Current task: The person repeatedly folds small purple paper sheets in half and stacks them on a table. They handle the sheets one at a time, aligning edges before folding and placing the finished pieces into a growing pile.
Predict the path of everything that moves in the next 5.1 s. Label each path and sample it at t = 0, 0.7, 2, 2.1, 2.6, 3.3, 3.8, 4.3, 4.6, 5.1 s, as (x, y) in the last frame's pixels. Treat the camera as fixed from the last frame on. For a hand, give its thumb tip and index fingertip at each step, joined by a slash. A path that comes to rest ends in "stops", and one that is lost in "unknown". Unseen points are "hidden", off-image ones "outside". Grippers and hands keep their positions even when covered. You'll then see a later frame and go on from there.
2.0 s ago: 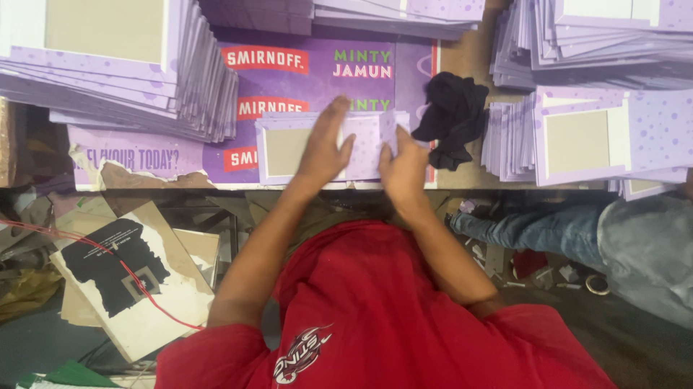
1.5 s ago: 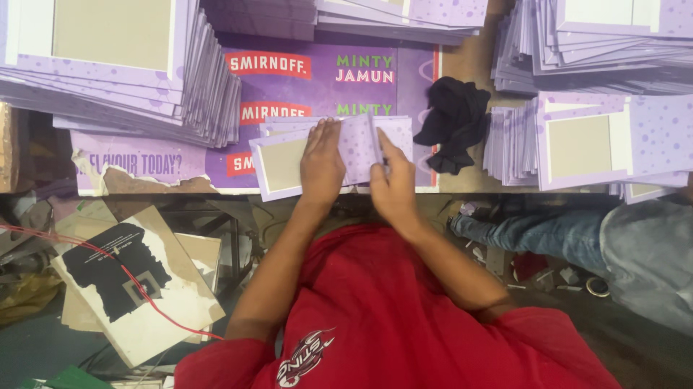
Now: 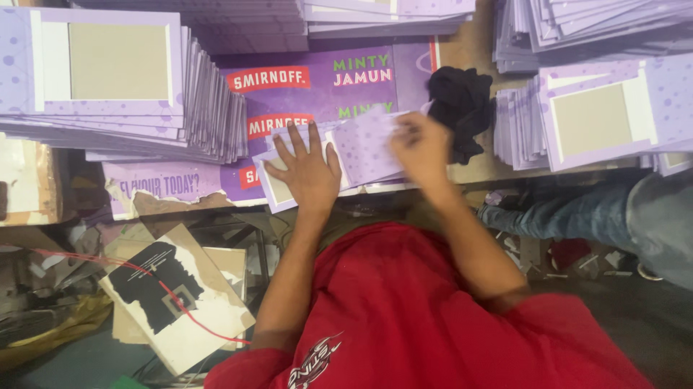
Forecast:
black cloth: (462, 110) (338, 139) (452, 117) (452, 117) (443, 116) (416, 83) (440, 104) (443, 102) (441, 115) (458, 125)
purple dotted card sheet: (341, 160) (328, 158) (340, 155) (337, 143) (330, 146) (320, 141) outside outside (384, 9) (384, 9)
left hand: (329, 149)/(309, 125) (337, 150)/(318, 120) (351, 165)/(325, 123) (337, 163)/(323, 135) (329, 179)/(342, 162) (313, 168)/(318, 153) outside outside (334, 120)/(324, 102) (330, 141)/(322, 126)
right hand: (395, 136)/(396, 123) (339, 153)/(349, 145) (400, 137)/(402, 134) (412, 139)/(413, 131) (438, 124)/(452, 102) (422, 93)/(439, 74) (443, 115)/(459, 102) (434, 113)/(458, 101) (426, 121)/(442, 92) (445, 129)/(467, 104)

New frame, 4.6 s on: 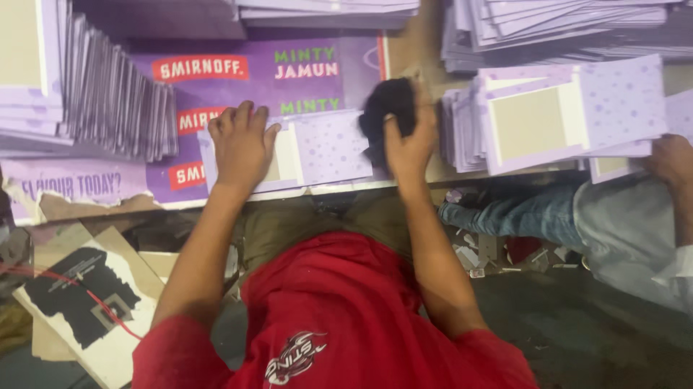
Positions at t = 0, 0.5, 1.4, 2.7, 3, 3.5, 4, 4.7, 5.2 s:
black cloth: (388, 117) (410, 126) (404, 131) (385, 109) (397, 141) (412, 154) stops
purple dotted card sheet: (288, 151) (288, 151) (291, 178) (274, 171) (291, 189) hidden hidden hidden hidden
purple dotted card sheet: hidden hidden (303, 144) (303, 144) (303, 144) (292, 160) (282, 164) (290, 158) (292, 158)
left hand: (281, 121)/(269, 102) (278, 143)/(269, 127) (283, 194)/(275, 160) (274, 194)/(273, 193) (258, 194)/(253, 181) (298, 158)/(295, 126) (331, 173)/(326, 130) (339, 133)/(327, 115) (335, 140)/(329, 112)
right hand: (375, 123)/(391, 93) (400, 131)/(420, 105) (373, 162)/(375, 151) (391, 111)/(404, 102) (412, 150)/(430, 134) (363, 151)/(374, 127) (331, 151)/(338, 122) (363, 153)/(375, 132) (346, 122)/(366, 95)

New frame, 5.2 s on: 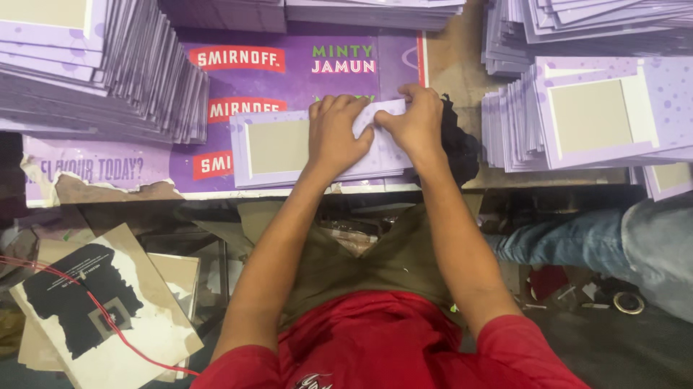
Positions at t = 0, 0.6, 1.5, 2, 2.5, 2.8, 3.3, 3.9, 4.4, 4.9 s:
left hand: (369, 126)/(366, 98) (377, 112)/(361, 102) (373, 99)/(363, 99) (382, 180)/(379, 130) (378, 174)/(366, 131) stops
right hand: (378, 113)/(400, 88) (389, 104)/(392, 93) (390, 101)/(391, 90) (391, 103)/(394, 92) (380, 159)/(403, 111) (376, 139)/(399, 100) (382, 150)/(397, 116) (381, 165)/(402, 121) (385, 143)/(402, 111) (386, 101)/(409, 85)

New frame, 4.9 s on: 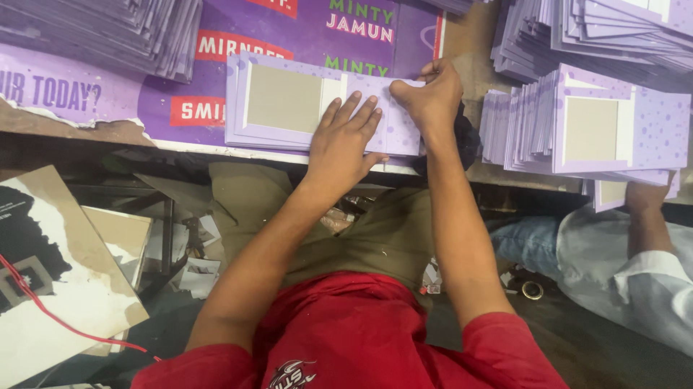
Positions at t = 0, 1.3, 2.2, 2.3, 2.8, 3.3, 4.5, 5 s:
right hand: (396, 87)/(422, 76) (388, 134)/(410, 110) (387, 143)/(411, 111) (389, 137)/(412, 109) (393, 88)/(416, 71) (393, 75)/(414, 74) (397, 109)/(409, 88) (396, 111)/(406, 88)

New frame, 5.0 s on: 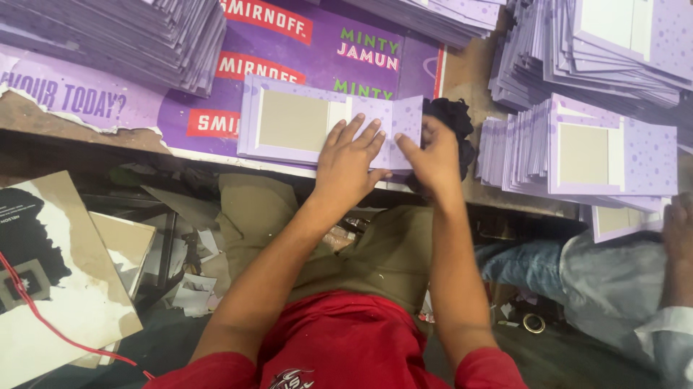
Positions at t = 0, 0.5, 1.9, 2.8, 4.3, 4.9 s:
purple dotted card sheet: (336, 126) (336, 124) (331, 122) (330, 118) (351, 134) (343, 134)
left hand: (386, 175)/(381, 133) (388, 172)/(382, 129) (385, 171)/(378, 128) (384, 169)/(378, 127) (362, 130)/(355, 104) (353, 99)/(341, 89)
right hand: (399, 135)/(409, 114) (398, 107)/(410, 100) (395, 92)/(396, 98) (407, 124)/(423, 115) (389, 152)/(399, 137) (380, 155)/(387, 145)

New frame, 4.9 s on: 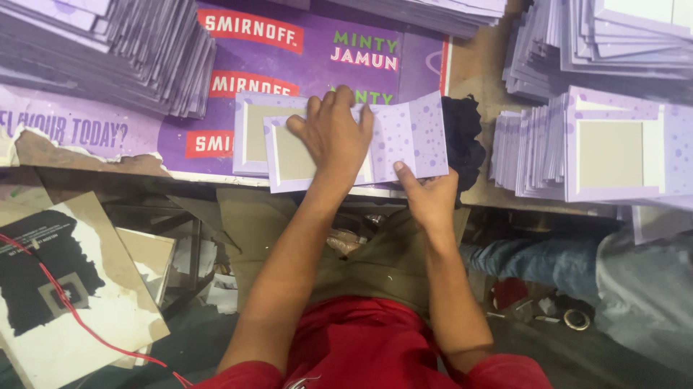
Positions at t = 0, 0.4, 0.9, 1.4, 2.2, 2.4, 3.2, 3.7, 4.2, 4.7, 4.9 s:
purple dotted card sheet: (357, 145) (368, 143) (371, 148) (374, 150) (380, 152) (371, 148) (407, 132) outside outside stops
purple dotted card sheet: (265, 130) (265, 130) (265, 130) (265, 130) (265, 130) (265, 130) (265, 130) (265, 130) (333, 139) (335, 144) (336, 146)
left hand: (366, 109)/(352, 101) (369, 131)/(360, 103) (369, 118)/(356, 96) (373, 138)/(353, 95) (380, 168)/(361, 125) (371, 200)/(366, 135) (366, 169)/(384, 133) outside (387, 146)/(400, 82) (380, 186)/(393, 121) (379, 187)/(390, 126)
right hand: (398, 164)/(405, 153) (398, 164)/(405, 153) (397, 166)/(403, 155) (399, 166)/(405, 153) (402, 165)/(407, 154) (393, 163)/(398, 154) (451, 149)/(449, 131) outside (409, 140)/(428, 126) (392, 157)/(423, 138) (397, 151)/(427, 137)

